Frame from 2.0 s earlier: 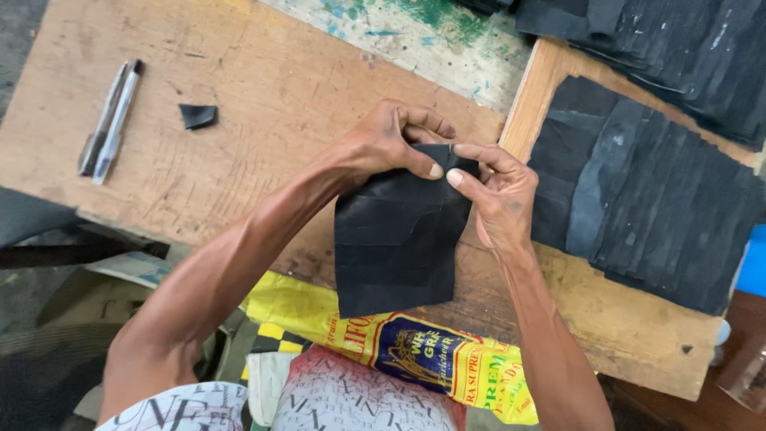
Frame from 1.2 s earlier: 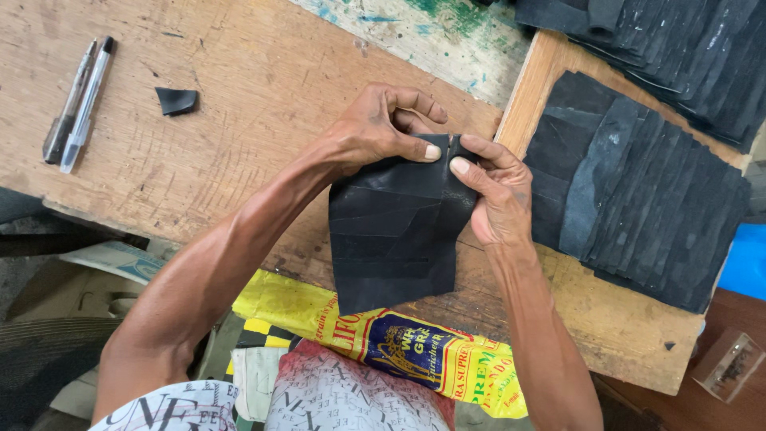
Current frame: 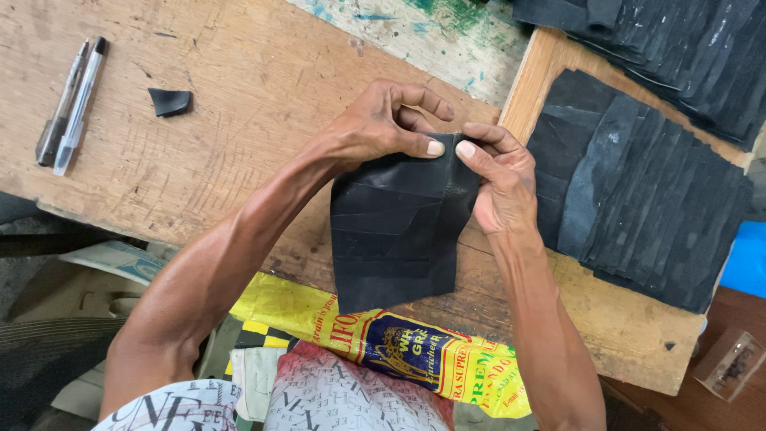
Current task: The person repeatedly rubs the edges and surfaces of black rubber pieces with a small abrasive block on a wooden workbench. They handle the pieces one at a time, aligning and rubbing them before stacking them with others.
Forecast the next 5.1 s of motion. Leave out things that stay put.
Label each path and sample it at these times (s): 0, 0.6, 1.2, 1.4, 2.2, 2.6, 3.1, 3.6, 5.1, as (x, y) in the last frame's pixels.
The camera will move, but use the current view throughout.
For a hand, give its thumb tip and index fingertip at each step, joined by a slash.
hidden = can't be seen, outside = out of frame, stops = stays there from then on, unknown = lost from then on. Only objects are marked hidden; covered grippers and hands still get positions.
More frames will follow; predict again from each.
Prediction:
black rubber patchwork panel: (399, 221) (399, 222) (397, 222) (395, 222) (392, 215) (393, 206) (403, 166) (397, 166) (379, 147)
small black abrasive block: (170, 102) (170, 102) (170, 102) (170, 102) (170, 102) (170, 102) (170, 102) (170, 102) (316, 139)
left hand: (434, 154)/(446, 118) (433, 146)/(447, 113) (436, 144)/(438, 112) (428, 141)/(417, 104) (412, 167)/(429, 125) (414, 155)/(425, 108) (368, 210)/(374, 174) (376, 198)/(381, 163) (333, 132)/(320, 139)
right hand: (462, 151)/(470, 130) (459, 151)/(473, 126) (450, 144)/(474, 118) (451, 150)/(457, 121) (442, 182)/(457, 134) (430, 187)/(455, 143) (445, 163)/(471, 132) (436, 204)/(441, 164) (373, 166)/(377, 152)

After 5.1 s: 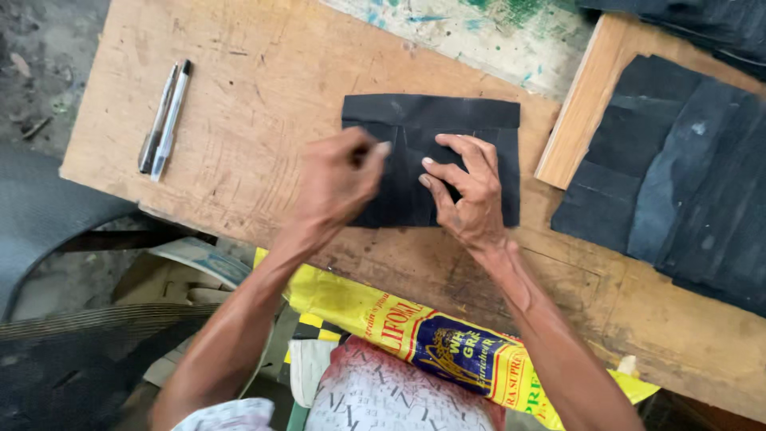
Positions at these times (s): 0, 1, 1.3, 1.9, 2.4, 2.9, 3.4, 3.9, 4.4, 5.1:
black rubber patchwork panel: (429, 159) (431, 164) (431, 167) (431, 165) (421, 182) (420, 183) (422, 177) (418, 186) (427, 185) (426, 185)
left hand: (384, 146)/(373, 152) (391, 189)/(375, 194) (376, 179)/(375, 187) (391, 221)/(385, 226) (403, 185)/(391, 199) (396, 192)/(385, 206) (401, 183)/(388, 197) (407, 166)/(394, 177) (406, 152)/(388, 162) (374, 193)/(362, 194)
right hand: (423, 178)/(426, 164) (426, 183)/(430, 168) (426, 185)/(429, 170) (418, 201)/(419, 180) (419, 184)/(420, 158) (421, 185)/(420, 159) (425, 178)/(425, 154) (420, 183)/(419, 160) (422, 183)/(420, 158) (415, 188)/(427, 146)

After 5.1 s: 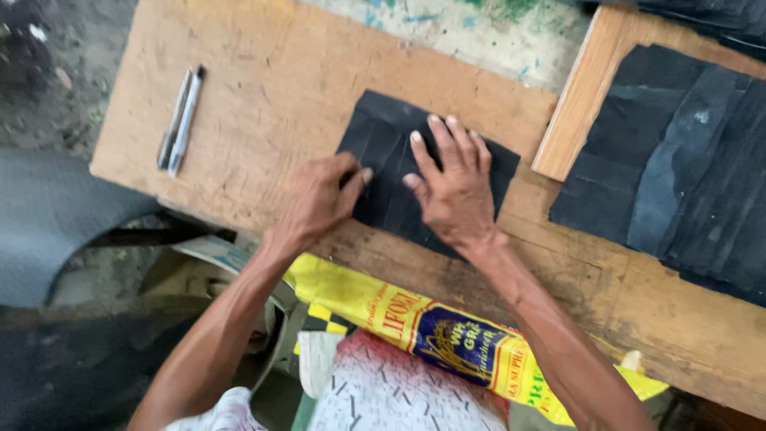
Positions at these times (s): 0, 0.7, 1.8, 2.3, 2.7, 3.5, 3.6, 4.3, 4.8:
left hand: (370, 185)/(359, 187) (389, 178)/(374, 187) (458, 180)/(443, 184) (460, 183)/(444, 185) (453, 186)/(439, 189) (453, 179)/(443, 180) (459, 171)/(447, 173) (452, 184)/(442, 184) (467, 172)/(453, 173)
right hand: (407, 178)/(415, 136) (440, 214)/(444, 190) (472, 210)/(478, 195) (471, 212)/(477, 196) (472, 211)/(478, 196) (472, 212)/(478, 196) (473, 211)/(479, 195) (471, 215)/(477, 199) (472, 217)/(478, 201)

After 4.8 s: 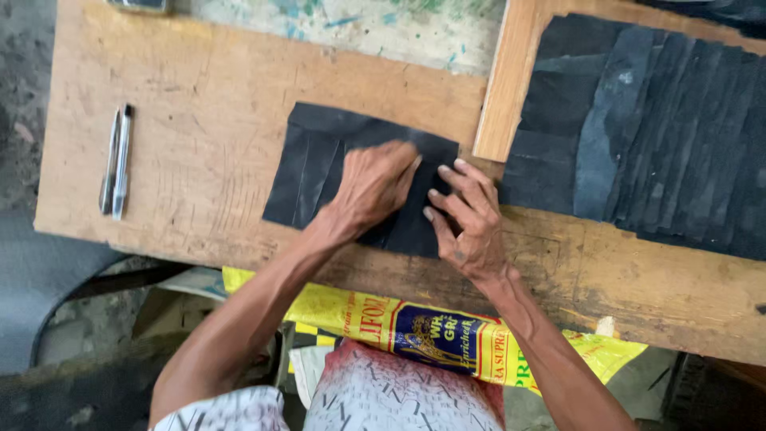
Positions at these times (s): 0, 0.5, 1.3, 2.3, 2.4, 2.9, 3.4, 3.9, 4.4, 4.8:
black rubber patchwork panel: (363, 180) (358, 190) (369, 221) (360, 219) (359, 217) (359, 214) (326, 195) (330, 196) (329, 192) (326, 188)
left hand: (416, 168)/(402, 172) (310, 112)/(314, 112) (381, 164)/(372, 167) (405, 185)/(403, 187) (395, 157)/(389, 167) (352, 132)/(351, 118) (366, 183)/(357, 188) (393, 204)/(380, 219) (397, 175)/(386, 182) (333, 215)/(320, 225)
right hand: (430, 212)/(432, 196) (428, 209)/(438, 184) (421, 182)/(423, 176) (449, 167)/(446, 147) (450, 175)/(446, 154) (449, 175)/(441, 156) (399, 238)/(398, 212) (411, 217)/(402, 203) (409, 216)/(403, 202) (385, 254)/(382, 204)

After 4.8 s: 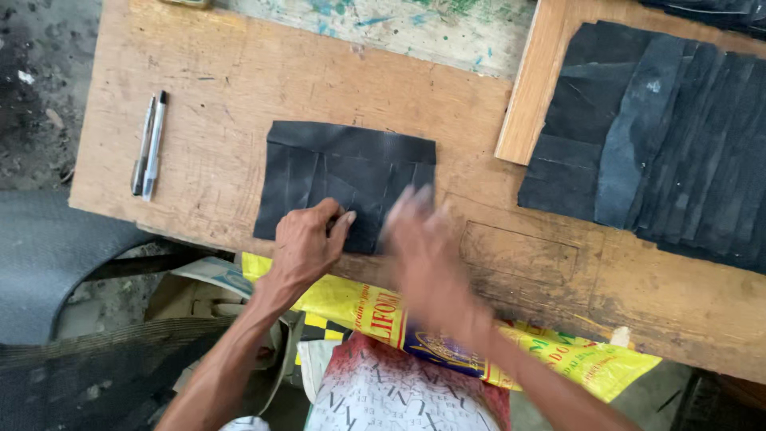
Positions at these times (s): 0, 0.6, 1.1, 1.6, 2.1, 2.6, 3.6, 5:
black rubber patchwork panel: (346, 187) (358, 179) (352, 186) (353, 191) (361, 183) (360, 196) (364, 186) outside
left hand: (351, 214)/(337, 222) (383, 226)/(363, 241) (385, 219)/(369, 229) (352, 245)/(334, 239) (311, 146)/(301, 164) (270, 167)/(266, 185) (282, 252)/(287, 254) (219, 138)/(217, 130)
right hand: (400, 255)/(401, 205) (404, 210)/(399, 197) (403, 211)/(402, 203) (401, 218)/(398, 208) (365, 197)/(356, 175) (368, 199)/(353, 161) (355, 181)/(348, 129) outside

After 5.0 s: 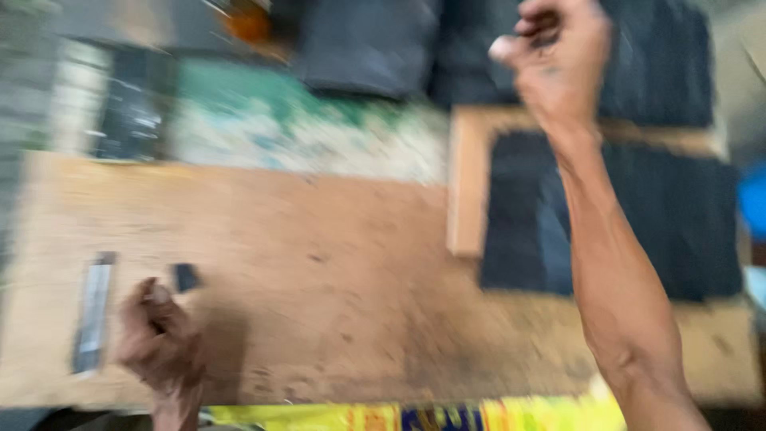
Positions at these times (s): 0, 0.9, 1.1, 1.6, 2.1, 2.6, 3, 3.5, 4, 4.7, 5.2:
black rubber patchwork panel: (365, 42) (365, 42) (365, 42) (365, 42) (365, 42) (365, 42) (365, 42) (365, 42) (365, 42) outside (415, 68)
black rubber panel with diagonal seams: (517, 212) (517, 212) (517, 212) (529, 181) (322, 266) (340, 255) (340, 253) (265, 269) (305, 288) stops
narrow curved gray-black rubber strip: (553, 218) (575, 187) (570, 186) (568, 173) (354, 254) (372, 247) (369, 253) (435, 213) (438, 226) stops
left hand: (168, 291)/(164, 284) (559, 264)/(573, 236) (544, 251)/(560, 234) (510, 187)/(517, 175) (374, 338)/(376, 297) (376, 342)/(371, 298) (368, 334)/(372, 296) (227, 302)/(203, 262) (306, 71)/(278, 31) (296, 13)/(282, 2) (381, 134)/(377, 117)
right hand: (505, 52)/(528, 26) (603, 227)/(615, 188) (580, 246)/(609, 193) (575, 253)/(579, 190) (523, 236)/(515, 214) (409, 325)/(391, 287) (433, 293)/(397, 271) (458, 261)/(460, 219) (432, 180)/(429, 149) (402, 148)/(397, 118) (462, 101)/(469, 53)

